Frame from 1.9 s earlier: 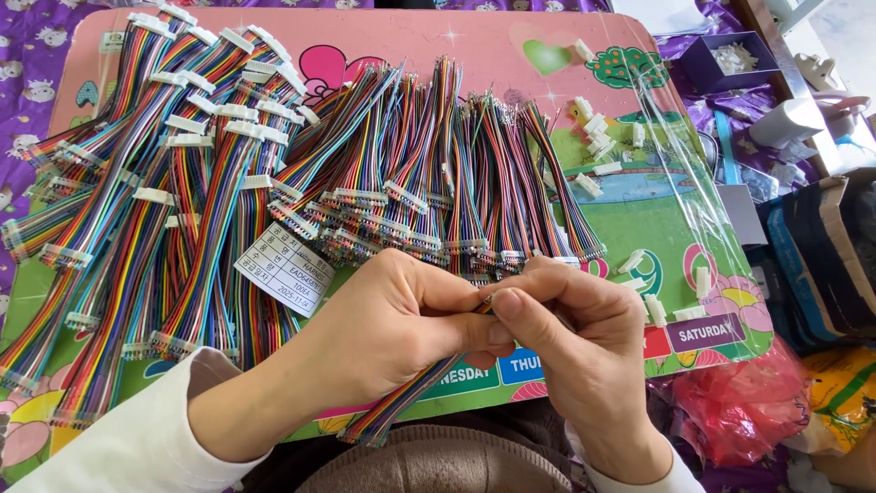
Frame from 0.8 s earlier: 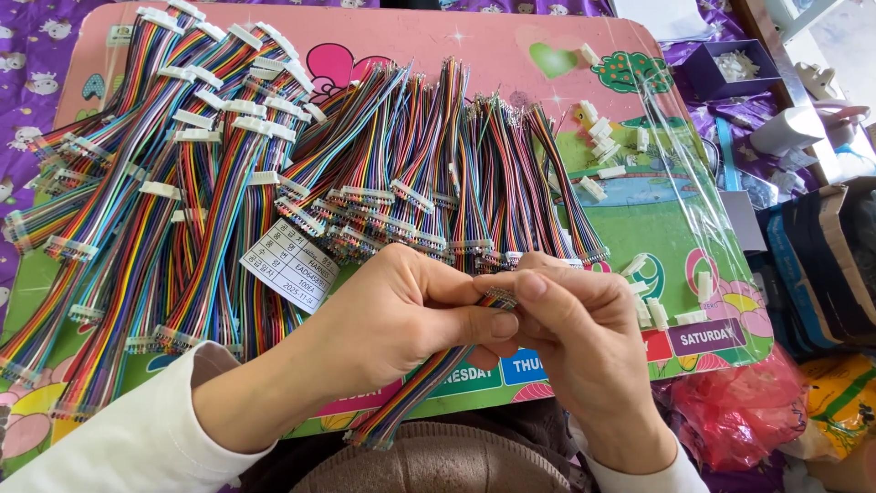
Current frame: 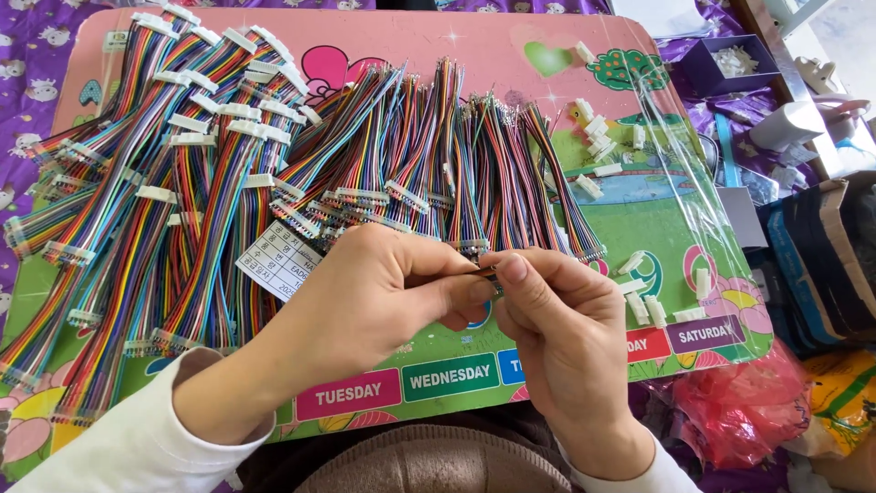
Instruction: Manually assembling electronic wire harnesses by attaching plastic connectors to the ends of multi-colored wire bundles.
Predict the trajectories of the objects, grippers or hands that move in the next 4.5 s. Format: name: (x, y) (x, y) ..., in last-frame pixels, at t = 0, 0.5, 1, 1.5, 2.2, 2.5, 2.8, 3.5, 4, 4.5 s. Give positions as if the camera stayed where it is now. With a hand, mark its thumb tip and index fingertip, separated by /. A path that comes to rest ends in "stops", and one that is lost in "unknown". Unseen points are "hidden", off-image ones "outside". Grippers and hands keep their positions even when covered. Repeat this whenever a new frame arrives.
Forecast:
rainbow wire bundle: (472, 275) (486, 325) (484, 323) (489, 340) (479, 336) (474, 338) (473, 340) (469, 336) stops
white plastic connector: hidden (494, 303) (499, 298) (503, 306) (508, 316) (501, 331) (500, 332) (497, 331) stops
left hand: (491, 291)/(480, 321) (492, 339)/(474, 371) (484, 337)/(479, 361) (483, 356)/(488, 375) (480, 350)/(465, 379) (471, 356)/(460, 382) (473, 356)/(458, 382) (470, 354)/(456, 380) (467, 347)/(454, 375) (469, 347)/(444, 376)
right hand: (516, 264)/(488, 263) (507, 307)/(492, 216) (512, 302)/(497, 279) (500, 315)/(479, 307) (515, 327)/(496, 297) (506, 337)/(481, 315) (506, 341)/(480, 315) (503, 338)/(479, 310) stops

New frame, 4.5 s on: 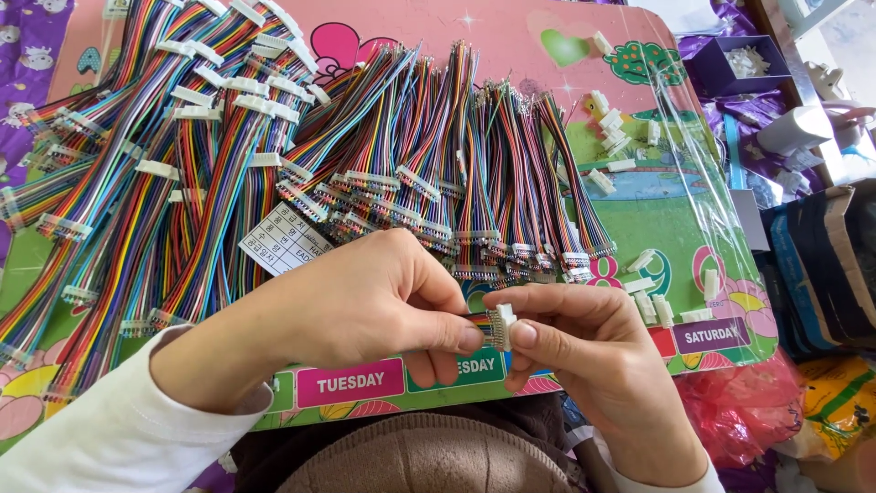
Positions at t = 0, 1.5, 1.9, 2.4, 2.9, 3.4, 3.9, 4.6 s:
rainbow wire bundle: (480, 327) (475, 320) (464, 313) (463, 320) (474, 322) (482, 322) (483, 311) (483, 310)
left hand: (483, 342)/(457, 370) (482, 340)/(446, 367) (488, 329)/(444, 357) (487, 300)/(481, 320) (475, 300)/(459, 321) (493, 315)/(498, 321) (480, 307)/(429, 323) (487, 315)/(425, 336)
right hand: (515, 331)/(493, 302) (505, 329)/(493, 305) (499, 331)/(495, 308) (515, 323)/(509, 300) (515, 324)/(506, 303) (515, 320)/(509, 300) (510, 320)/(508, 301) (499, 318)/(497, 305)

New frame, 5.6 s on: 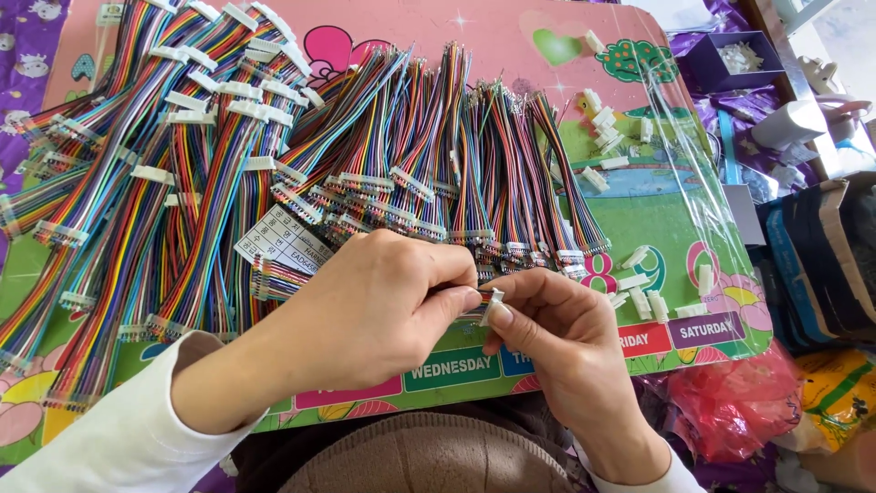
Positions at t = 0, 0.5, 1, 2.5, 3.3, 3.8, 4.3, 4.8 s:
rainbow wire bundle: (304, 285) (290, 273) (310, 287) (308, 284) (308, 279) (468, 263) (337, 231) (343, 253)
white plastic connector: (493, 305) (488, 309) (486, 307) (501, 294) (502, 289) (521, 279) stops
left hand: (474, 297)/(439, 313) (465, 291)/(437, 298) (476, 292)/(454, 300) (483, 302)/(455, 313) (480, 280)/(470, 279) (487, 288)/(457, 294) (480, 272)/(468, 283) (498, 274)/(496, 266)
right hand: (490, 311)/(488, 296) (492, 316)/(490, 303) (489, 315)/(489, 302) (507, 300)/(499, 282) (508, 295)/(500, 280) (526, 286)/(518, 265) stops

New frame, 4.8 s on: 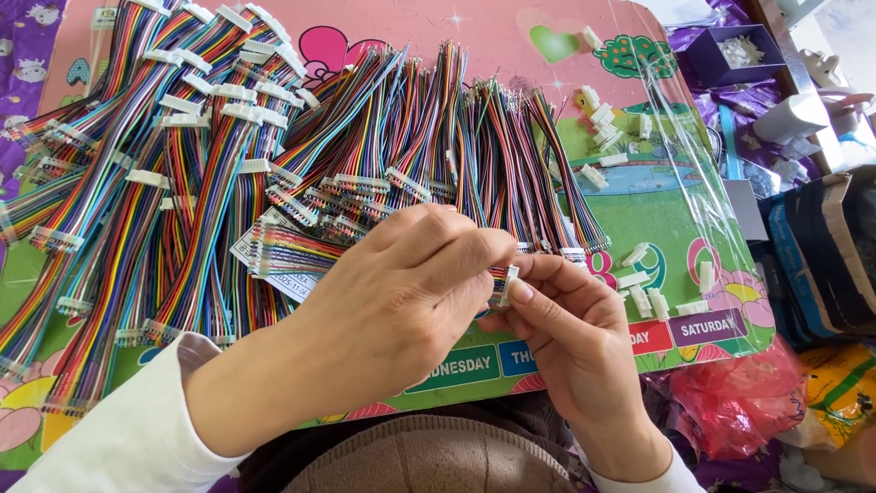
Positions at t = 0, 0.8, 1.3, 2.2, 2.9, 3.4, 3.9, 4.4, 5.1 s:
rainbow wire bundle: (333, 260) (144, 275) (207, 217) stops
white plastic connector: (509, 285) (392, 201) (309, 142) stops
rainbow wire bundle: (565, 175) (565, 175) (560, 165) (559, 179) (426, 179) (456, 181) (435, 197) (415, 270) (411, 373)
left hand: (490, 279)/(489, 270) (357, 178)/(332, 152) (473, 255)/(455, 245) (476, 287)/(459, 273) (485, 251)/(464, 309) (495, 289)/(510, 318) (478, 256)/(503, 270) (400, 195)/(435, 190) (488, 326)/(495, 347)
right hand: (519, 290)/(511, 267) (577, 244)/(600, 225) (573, 228)/(587, 233) (587, 219)/(589, 235) (497, 300)/(491, 259) (486, 308)/(478, 287) (460, 330)/(488, 353) (415, 391)/(439, 410) (515, 303)/(479, 274)

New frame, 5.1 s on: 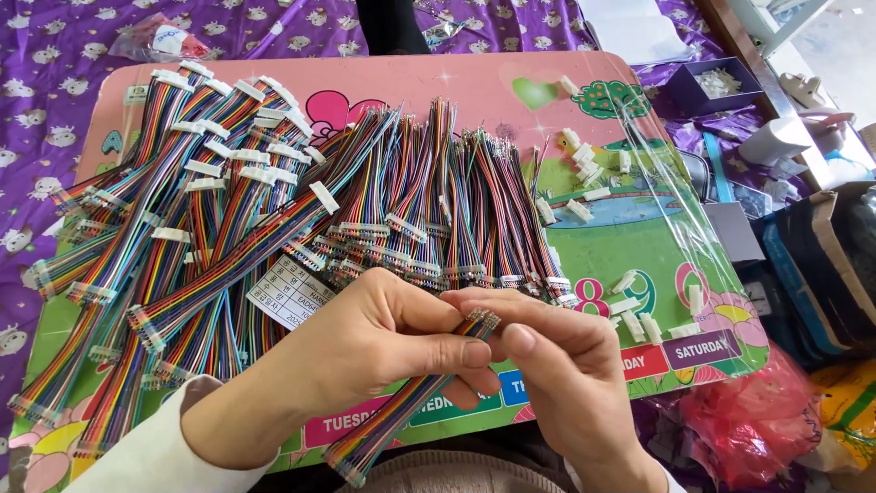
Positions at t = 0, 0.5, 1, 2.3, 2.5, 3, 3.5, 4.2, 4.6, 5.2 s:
right hand: (509, 332)/(475, 307) (492, 328)/(485, 325) (488, 326)/(487, 326) (491, 331)/(474, 326) (493, 333)/(472, 325) (489, 327)/(458, 307) (491, 328)/(476, 320) (500, 312)/(466, 314) (493, 320)/(462, 315) (480, 323)/(469, 325)

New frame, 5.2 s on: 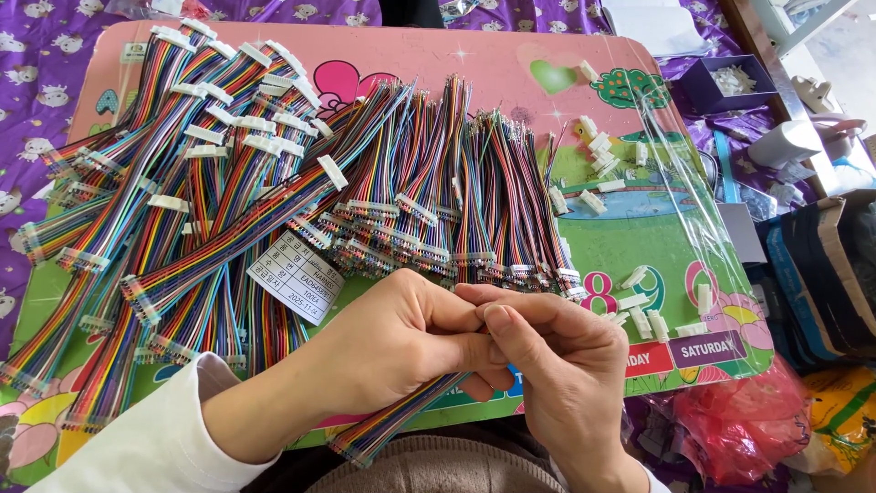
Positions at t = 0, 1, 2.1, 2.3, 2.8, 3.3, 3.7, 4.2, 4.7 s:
rainbow wire bundle: (424, 389) (487, 320) (495, 313) (501, 320) (502, 332) (507, 342) (509, 349) (511, 372) (505, 386)
white plastic connector: hidden hidden hidden hidden (566, 380) hidden hidden hidden (536, 382)
left hand: (508, 342)/(515, 375) (514, 341)/(494, 368) (506, 331)/(509, 355) (505, 337)/(513, 359) (508, 351)/(509, 377) (514, 361)/(503, 394) (515, 368)/(509, 397) (518, 391)/(514, 416) (511, 412)/(497, 435)
right hand: (496, 314)/(484, 315) (525, 304)/(496, 290) (572, 305)/(569, 281) (560, 320)/(566, 299) (569, 356)/(555, 327) (570, 358)/(572, 358) (567, 367)/(544, 361) (528, 382)/(510, 365) (542, 385)/(522, 367)

